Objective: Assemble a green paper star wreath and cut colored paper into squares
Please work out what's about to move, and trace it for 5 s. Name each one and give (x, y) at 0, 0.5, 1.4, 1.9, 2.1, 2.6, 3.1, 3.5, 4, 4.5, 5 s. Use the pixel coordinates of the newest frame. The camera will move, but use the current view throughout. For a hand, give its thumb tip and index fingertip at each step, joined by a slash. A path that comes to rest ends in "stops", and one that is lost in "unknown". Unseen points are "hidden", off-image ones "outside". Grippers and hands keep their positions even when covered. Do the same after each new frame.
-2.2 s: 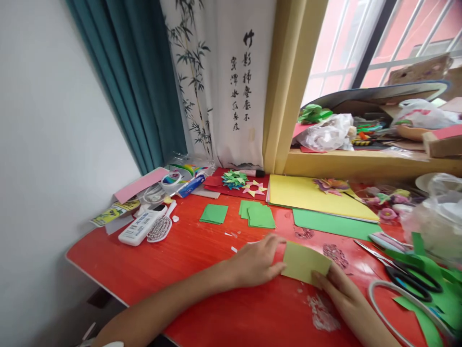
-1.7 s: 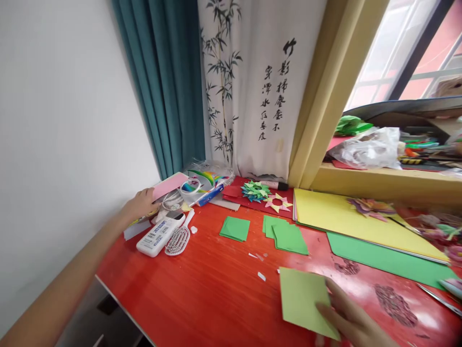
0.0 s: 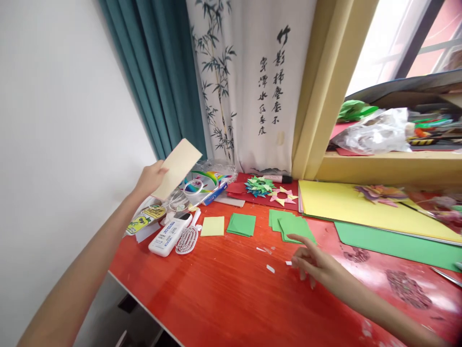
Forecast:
stack of pink and cream paper strips: (175, 170) (349, 270) (372, 274) (376, 266) (365, 263) (372, 268) (373, 268) (369, 268) (379, 252) (372, 260) (366, 269)
red paper square: (236, 188) (236, 188) (236, 188) (236, 188) (236, 188) (236, 188) (236, 188) (236, 188) (236, 188) (238, 186) (266, 201)
left hand: (167, 168)/(167, 169) (333, 258)/(338, 249) (319, 258)/(322, 258) (298, 234)/(315, 241) (314, 253)/(307, 234) (315, 253)/(310, 238) (314, 251)/(308, 247) (311, 250)/(306, 246) (243, 192)/(242, 188) (243, 192)/(240, 190) (262, 208)/(263, 206)
right hand: (294, 254)/(287, 240) (411, 273)/(377, 262) (458, 298)/(432, 285) (460, 304)/(428, 283) (452, 313)/(417, 279) outside/(450, 268) (456, 296)/(435, 283) (450, 298)/(449, 308) (452, 292)/(441, 276) unknown

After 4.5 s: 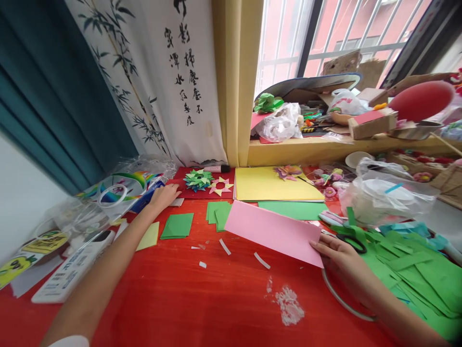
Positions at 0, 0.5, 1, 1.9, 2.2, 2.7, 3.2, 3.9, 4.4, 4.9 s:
stack of pink and cream paper strips: (272, 234) (269, 242) (272, 251) (273, 256) (271, 259) (271, 259) (270, 258) (289, 272) (305, 272) (316, 278)
red paper square: (175, 185) (197, 199) (238, 245) (243, 261) (241, 268) (236, 270) (234, 267) (257, 293) (259, 292) (255, 288)
left hand: (180, 191)/(178, 189) (189, 209)/(191, 206) (223, 241)/(219, 232) (229, 256)/(226, 239) (228, 253)/(220, 256) (226, 251)/(220, 252) (223, 250)/(220, 237) (239, 271)/(236, 248) (242, 278)/(243, 260) (238, 272)/(236, 260)

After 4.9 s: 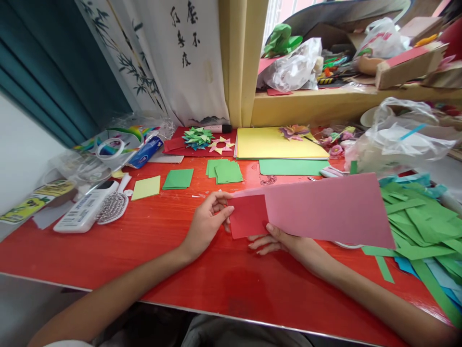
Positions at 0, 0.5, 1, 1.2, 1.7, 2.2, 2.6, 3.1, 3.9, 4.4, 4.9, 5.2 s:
stack of pink and cream paper strips: (307, 209) (296, 207) (292, 207) (297, 207) (298, 210) (295, 206) (295, 207) (284, 206) (292, 206) (260, 189) (255, 188) (247, 192)
red paper square: (248, 216) (248, 215) (248, 216) (250, 216) (249, 218) (249, 217) (249, 216) (247, 215) (247, 216) (228, 197) stops
black-handled scissors: (340, 192) (340, 192) (340, 192) (340, 192) (340, 192) (340, 192) (340, 192) (340, 192) (340, 192) (340, 192) (332, 191) (328, 177)
left hand: (234, 208)/(232, 200) (233, 206)/(231, 198) (233, 207)/(231, 200) (237, 209)/(229, 193) (241, 217)/(241, 217) (241, 216)/(239, 221) (241, 215)/(238, 222) (238, 212)/(238, 218) (243, 216)/(241, 219) (230, 201)/(228, 206) stops
right hand: (267, 224)/(253, 242) (268, 225)/(249, 241) (265, 225)/(250, 243) (265, 225)/(253, 243) (264, 227)/(256, 251) (265, 225)/(256, 249) (264, 226)/(256, 250) (268, 219)/(262, 243) (267, 221)/(263, 245) (311, 198)/(310, 196) (337, 197)/(344, 196) (328, 189)/(332, 179)

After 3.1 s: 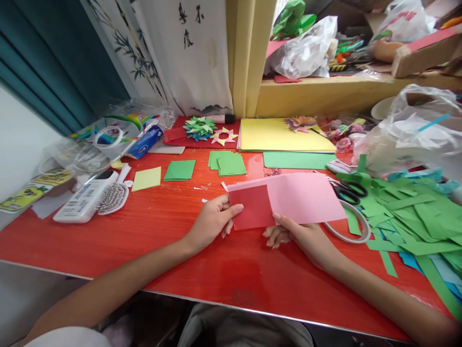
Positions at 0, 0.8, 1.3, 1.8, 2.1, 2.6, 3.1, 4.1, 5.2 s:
stack of pink and cream paper strips: (290, 200) (299, 199) (265, 181) (260, 180) (251, 184) (255, 165) (269, 162) (272, 170) (265, 176)
red paper square: (251, 207) (251, 208) (231, 189) (231, 189) (229, 191) (225, 181) (230, 186) (234, 191) (237, 194)
black-handled scissors: (345, 189) (345, 189) (345, 189) (339, 185) (338, 170) (278, 222) (281, 223) (278, 223) (275, 224)
left hand: (243, 205)/(241, 210) (248, 209)/(245, 212) (234, 194)/(232, 198) (234, 193)/(233, 193) (232, 195)/(231, 195) (227, 186)/(228, 182) (232, 195)/(233, 191) (237, 199)/(239, 196) (238, 201)/(241, 201)
right hand: (273, 212)/(266, 236) (272, 214)/(267, 238) (319, 192)/(317, 189) (343, 191)/(350, 190) (336, 183)/(341, 172) (275, 238)/(268, 212) (281, 236)/(258, 223) (275, 231)/(259, 225) (269, 231)/(259, 227)

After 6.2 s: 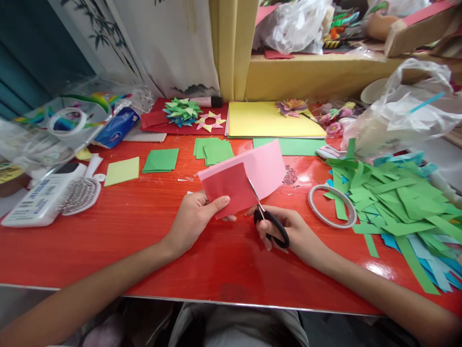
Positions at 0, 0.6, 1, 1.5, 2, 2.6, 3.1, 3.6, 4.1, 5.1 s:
stack of pink and cream paper strips: (253, 174) (256, 176) (259, 177) (261, 177) (262, 179) (270, 182) (296, 187) (282, 194) stops
red paper square: (229, 191) (232, 193) (234, 195) (235, 197) (238, 200) (240, 204) (245, 220) (235, 217) (243, 221) (220, 191)
black-handled scissors: (263, 213) (265, 212) (265, 210) (267, 211) (269, 209) (270, 208) (279, 200) (272, 209) (282, 209) (268, 226)
left hand: (230, 197)/(234, 206) (233, 199)/(236, 214) (235, 201)/(238, 217) (236, 202)/(239, 219) (239, 205)/(242, 221) (243, 212)/(244, 227) (245, 225)/(241, 232) (237, 212)/(239, 207) (249, 225)/(250, 228) (227, 196)/(226, 201)
right hand: (257, 220)/(254, 226) (258, 217)/(262, 231) (257, 217)/(264, 231) (258, 216)/(266, 232) (257, 218)/(268, 231) (259, 215)/(268, 229) (263, 207)/(267, 211) (253, 224)/(255, 214) (260, 217)/(264, 208) (253, 236)/(252, 234)

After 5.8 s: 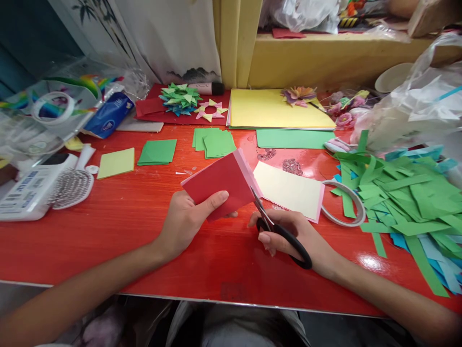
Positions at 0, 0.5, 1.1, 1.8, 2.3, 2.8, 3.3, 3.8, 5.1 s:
red paper square: (219, 187) (221, 189) (225, 194) (230, 202) (232, 204) (236, 209) (238, 212) (238, 213) (225, 189)
black-handled scissors: (270, 225) (269, 224) (269, 223) (270, 224) (271, 225) (275, 224) (275, 224) (275, 217) (266, 228)
left hand: (229, 193)/(229, 195) (230, 195)/(232, 206) (234, 200)/(236, 211) (239, 207)/(239, 218) (241, 209)/(241, 220) (243, 213)/(238, 226) (245, 217)/(242, 232) (247, 217)/(248, 224) (230, 192)/(222, 218)
right hand: (254, 236)/(253, 234) (251, 239)/(254, 236) (251, 240)/(255, 236) (251, 238)/(263, 244) (251, 240)/(265, 244) (253, 237)/(263, 239) (253, 239)/(262, 239) (258, 223)/(263, 227) (264, 218)/(262, 207)

